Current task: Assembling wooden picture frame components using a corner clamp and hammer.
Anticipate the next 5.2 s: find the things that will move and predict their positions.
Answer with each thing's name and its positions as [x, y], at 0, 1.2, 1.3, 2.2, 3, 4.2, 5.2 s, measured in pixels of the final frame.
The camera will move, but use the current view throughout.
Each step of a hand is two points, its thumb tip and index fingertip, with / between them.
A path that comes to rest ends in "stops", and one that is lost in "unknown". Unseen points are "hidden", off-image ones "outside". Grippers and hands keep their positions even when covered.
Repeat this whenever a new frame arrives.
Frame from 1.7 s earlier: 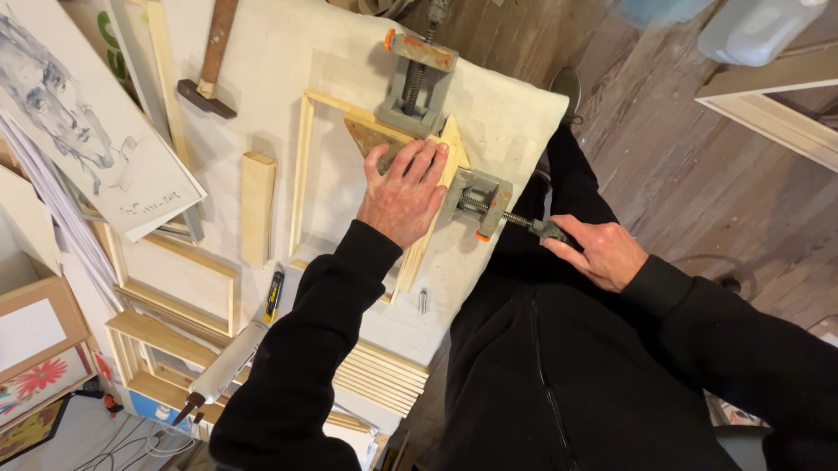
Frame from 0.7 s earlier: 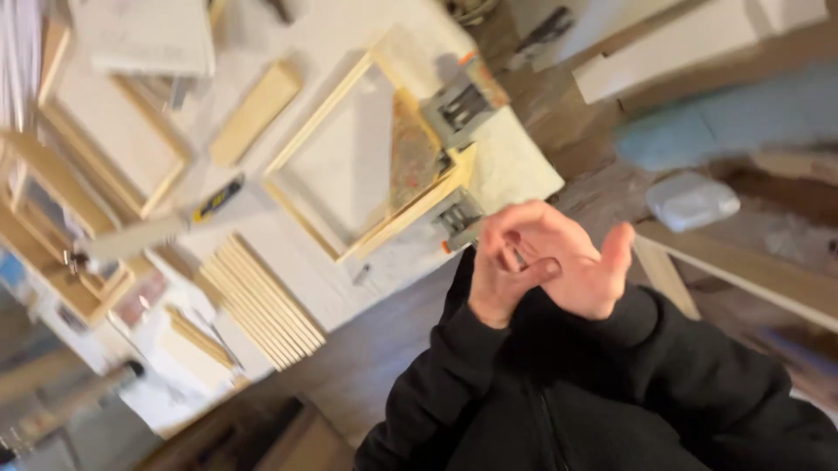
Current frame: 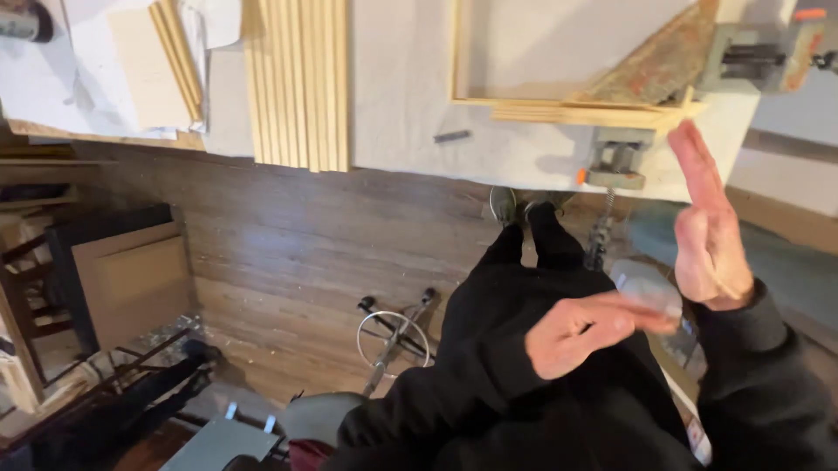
small gray strip of nails: [452, 136] [474, 240] [474, 246] [508, 263] [372, 213] stops
tiny single nail: hidden hidden hidden [566, 252] [550, 230] [536, 252] [611, 250]
left hand: [609, 306]/[650, 300] [489, 242]/[498, 236] [490, 248]/[496, 244] [505, 262]/[518, 260] [497, 227]/[492, 206] [494, 253]/[478, 251] [605, 262]/[599, 250]
right hand: [663, 242]/[686, 143] [508, 248]/[495, 229] [507, 253]/[497, 236] [561, 258]/[560, 256] [569, 231]/[573, 250] [549, 244]/[548, 253] [625, 258]/[625, 247]

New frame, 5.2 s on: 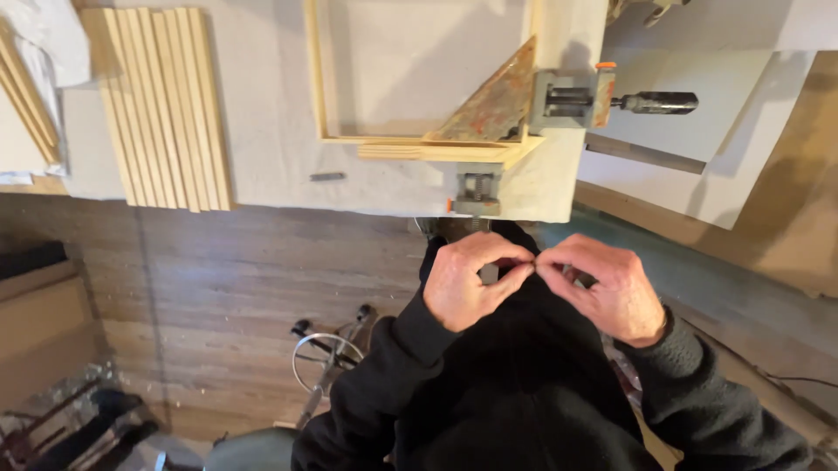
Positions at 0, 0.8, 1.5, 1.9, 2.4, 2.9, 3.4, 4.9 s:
wooden-handled hammer: hidden hidden [605, 225] [562, 238] [553, 242] [557, 247] [587, 259] [573, 220]
left hand: [528, 274]/[525, 262] [502, 193]/[505, 183] [498, 191]/[496, 188] [495, 195]/[494, 189] [498, 198]/[495, 194] [500, 201]/[498, 193] [499, 189]/[487, 170] [501, 185]/[479, 128]
right hand: [545, 271]/[546, 262] [663, 67]/[668, 68] [613, 292]/[607, 271] [577, 300]/[581, 270] [570, 305]/[575, 275] [571, 307]/[578, 280] [595, 323]/[604, 295] [570, 283]/[579, 279]

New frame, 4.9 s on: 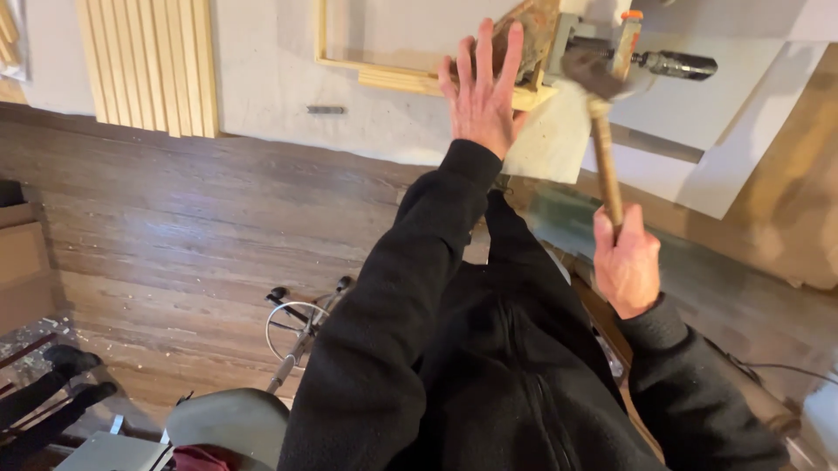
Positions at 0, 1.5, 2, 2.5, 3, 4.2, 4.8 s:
wooden-handled hammer: [604, 150] outside outside stops
paint-stained triangular plate: [528, 33] [528, 33] [528, 33] [528, 33] [528, 33] [528, 33] outside
gray corner clamp with black handles: [570, 59] [549, 115] [546, 109] [536, 98] [535, 102] [539, 62] [547, 39]
left hand: [524, 111]/[513, 26] [499, 229]/[457, 201] [499, 200]/[481, 219] [493, 208]/[486, 220] [456, 219]/[473, 222] [489, 86]/[432, 40] [509, 40]/outside
right hand: [604, 213]/[612, 210] outside [676, 72]/[682, 102] [658, 68]/[680, 50] [692, 80]/[705, 62] [705, 33]/[724, 3] outside

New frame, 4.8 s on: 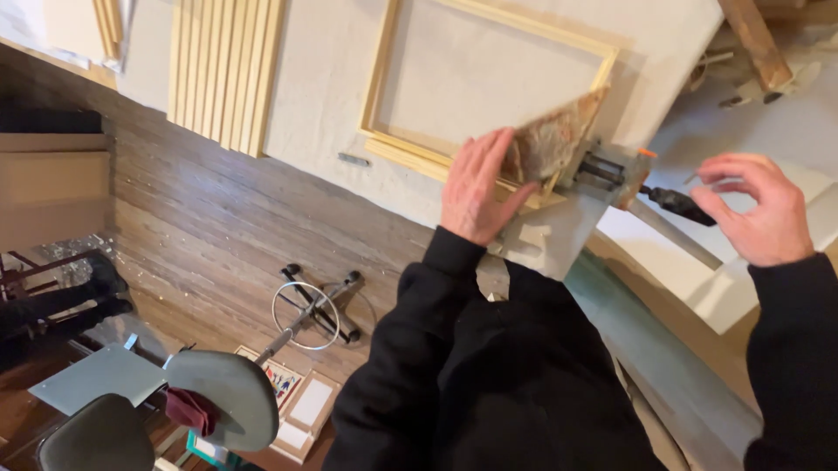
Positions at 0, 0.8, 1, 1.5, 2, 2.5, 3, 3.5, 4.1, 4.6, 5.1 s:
light wooden picture frame: [484, 89] [490, 88] [509, 86] [518, 41] [522, 57] [525, 66] [478, 66] stops
yellow and black utility knife: hidden hidden outside outside outside outside outside [534, 152] [545, 229] [660, 215] [611, 215]
paint-stained triangular plate: [550, 141] [488, 82] stops
gray corner clamp with black handles: [576, 177] [609, 117] stops
left hand: [532, 187]/[506, 127] [380, 127]/[368, 118] [371, 125]/[367, 114] outside unknown
right hand: [699, 191]/[708, 177] [629, 33]/[624, 30] [672, 13]/[658, 24] [583, 195]/[605, 178] [459, 155]/[462, 123] [473, 136]/[450, 121] [453, 182]/[443, 184] [548, 190]/[562, 155] [566, 244]/[563, 211] [598, 196]/[618, 187] [583, 195]/[594, 175]

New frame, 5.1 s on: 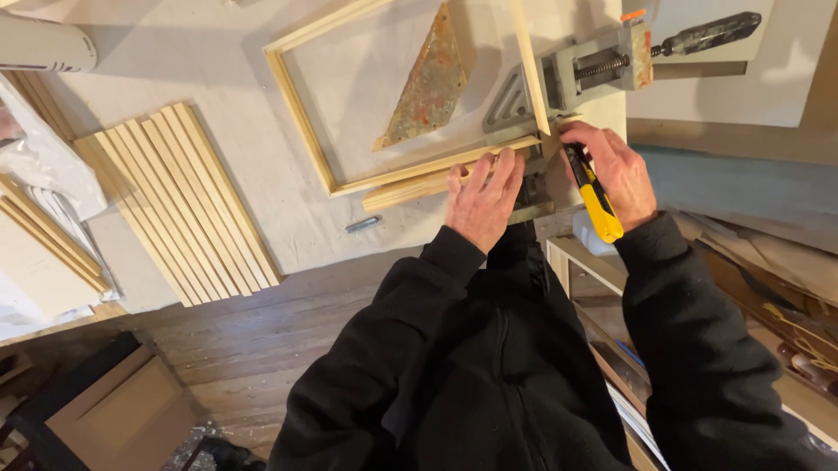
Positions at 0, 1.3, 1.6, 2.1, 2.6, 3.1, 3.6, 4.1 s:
yellow and black utility knife: [593, 194] [602, 193] [599, 206] [601, 214] [677, 205] [552, 254] [307, 98] hidden
left hand: [505, 189]/[515, 157] [504, 200]/[514, 163] [503, 201]/[513, 165] [504, 199]/[515, 166] [505, 199]/[518, 167] [481, 254]/[481, 250] [322, 309]/[340, 329] [339, 310]/[346, 312]
right hand: [569, 161]/[570, 137] [566, 171]/[565, 153] [568, 173]/[568, 157] [573, 173]/[573, 158] [605, 199]/[606, 187] [534, 248]/[534, 239] [329, 113]/[324, 78] unknown

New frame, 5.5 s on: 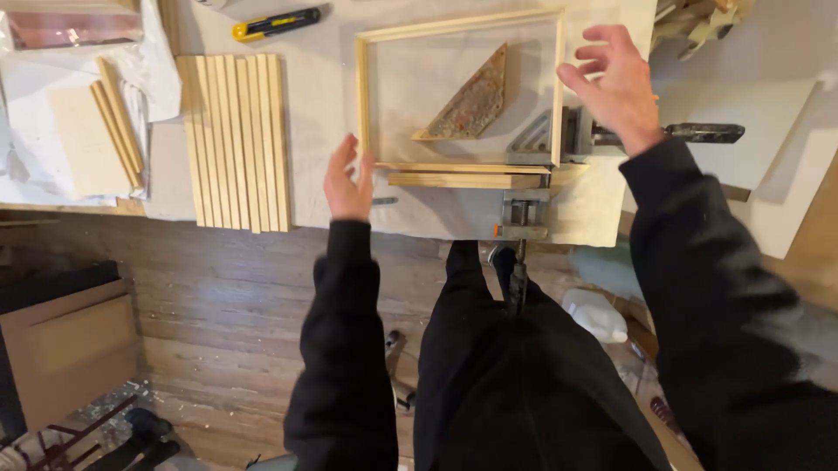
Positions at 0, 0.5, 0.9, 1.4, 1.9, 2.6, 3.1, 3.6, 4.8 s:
light wooden picture frame: [461, 94] [479, 82] [465, 73] [427, 73] [400, 72] [479, 67] stops
paint-stained triangular plate: [471, 101] [471, 101] [471, 101] [499, 72] [489, 88] [546, 119] [542, 130] [537, 128] [536, 107]
mitered wooden spacer strip: [465, 181] [465, 181] [465, 181] [465, 181] [465, 181] [485, 167] [480, 175] [478, 176] [502, 158]
left hand: [369, 157]/[353, 139] [371, 144]/[357, 123] [385, 124]/[367, 97] [463, 100]/[464, 62] [461, 108]/[460, 72] [454, 189]/[462, 146] [445, 187]/[464, 157] [441, 191]/[460, 160] [464, 177]/[479, 161]
right hand: [562, 72]/[590, 35] [565, 76]/[587, 29] [558, 54]/[575, 18] [523, 18]/outside [491, 11]/outside [555, 150]/[520, 103] [566, 158]/[514, 126] [559, 134]/[512, 126] [595, 143]/[590, 125]

